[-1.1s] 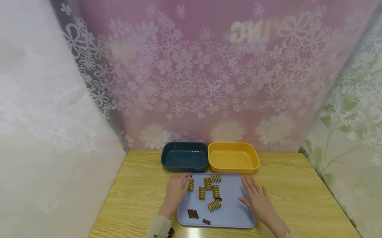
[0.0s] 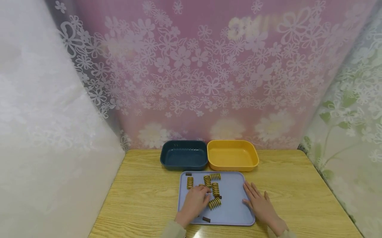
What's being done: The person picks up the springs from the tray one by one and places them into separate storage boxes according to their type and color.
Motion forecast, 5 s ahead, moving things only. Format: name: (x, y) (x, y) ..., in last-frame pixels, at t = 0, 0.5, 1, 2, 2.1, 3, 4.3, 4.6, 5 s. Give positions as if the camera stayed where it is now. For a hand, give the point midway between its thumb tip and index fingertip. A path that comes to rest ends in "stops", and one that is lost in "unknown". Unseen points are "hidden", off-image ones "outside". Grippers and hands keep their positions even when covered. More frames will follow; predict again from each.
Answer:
large yellow spring: (214, 204) (214, 204) (220, 206) (212, 181) (208, 175) (192, 155) hidden hidden hidden
left hand: (214, 193) (221, 202) (224, 203) (213, 178) (210, 173) (195, 155) (194, 153) (199, 150) (204, 159)

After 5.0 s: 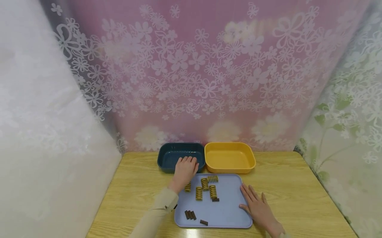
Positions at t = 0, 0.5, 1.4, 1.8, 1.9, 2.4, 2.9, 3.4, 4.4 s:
large yellow spring: (213, 192) (213, 192) (213, 192) (214, 191) (214, 192) (213, 191) (202, 174) (185, 160) hidden
left hand: (201, 162) (206, 177) (219, 188) (219, 190) (219, 190) (218, 188) (208, 173) (190, 158) (178, 161)

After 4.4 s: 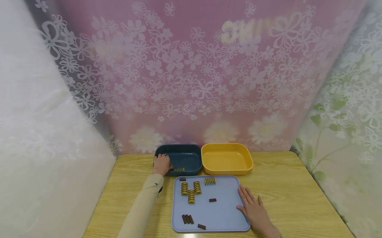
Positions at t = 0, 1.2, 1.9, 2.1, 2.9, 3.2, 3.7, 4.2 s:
large yellow spring: (191, 196) (191, 196) (191, 196) (191, 196) (192, 196) (192, 194) (190, 182) (190, 164)
left hand: (174, 163) (188, 162) (193, 184) (196, 190) (198, 195) (197, 192) (195, 179) (195, 162)

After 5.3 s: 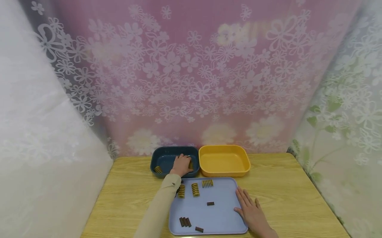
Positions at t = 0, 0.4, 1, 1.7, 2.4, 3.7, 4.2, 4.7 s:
small brown spring: (211, 204) (211, 204) (211, 204) (211, 204) (211, 204) (212, 197) (213, 186) (217, 169)
left hand: (196, 166) (198, 163) (198, 160) (209, 171) (216, 192) (215, 195) (216, 184) (220, 167)

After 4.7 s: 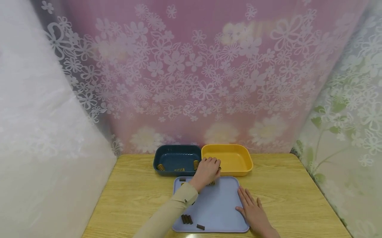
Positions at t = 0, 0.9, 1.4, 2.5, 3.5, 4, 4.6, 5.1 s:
small brown spring: (219, 168) (218, 168) (215, 167) (209, 155) stops
large yellow spring: (212, 183) (212, 183) (212, 183) (212, 183) (213, 185) (213, 183) (206, 173) (188, 160)
left hand: (222, 166) (220, 166) (217, 163) (220, 168) (216, 182) (216, 181) (209, 172) (190, 159)

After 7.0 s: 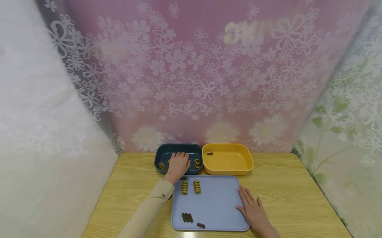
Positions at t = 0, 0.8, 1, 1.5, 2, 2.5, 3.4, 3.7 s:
large yellow spring: (197, 186) (197, 186) (198, 186) (198, 189) (198, 185) (194, 164) stops
left hand: (193, 158) (202, 179) (203, 184) (203, 188) (204, 182) (199, 164) stops

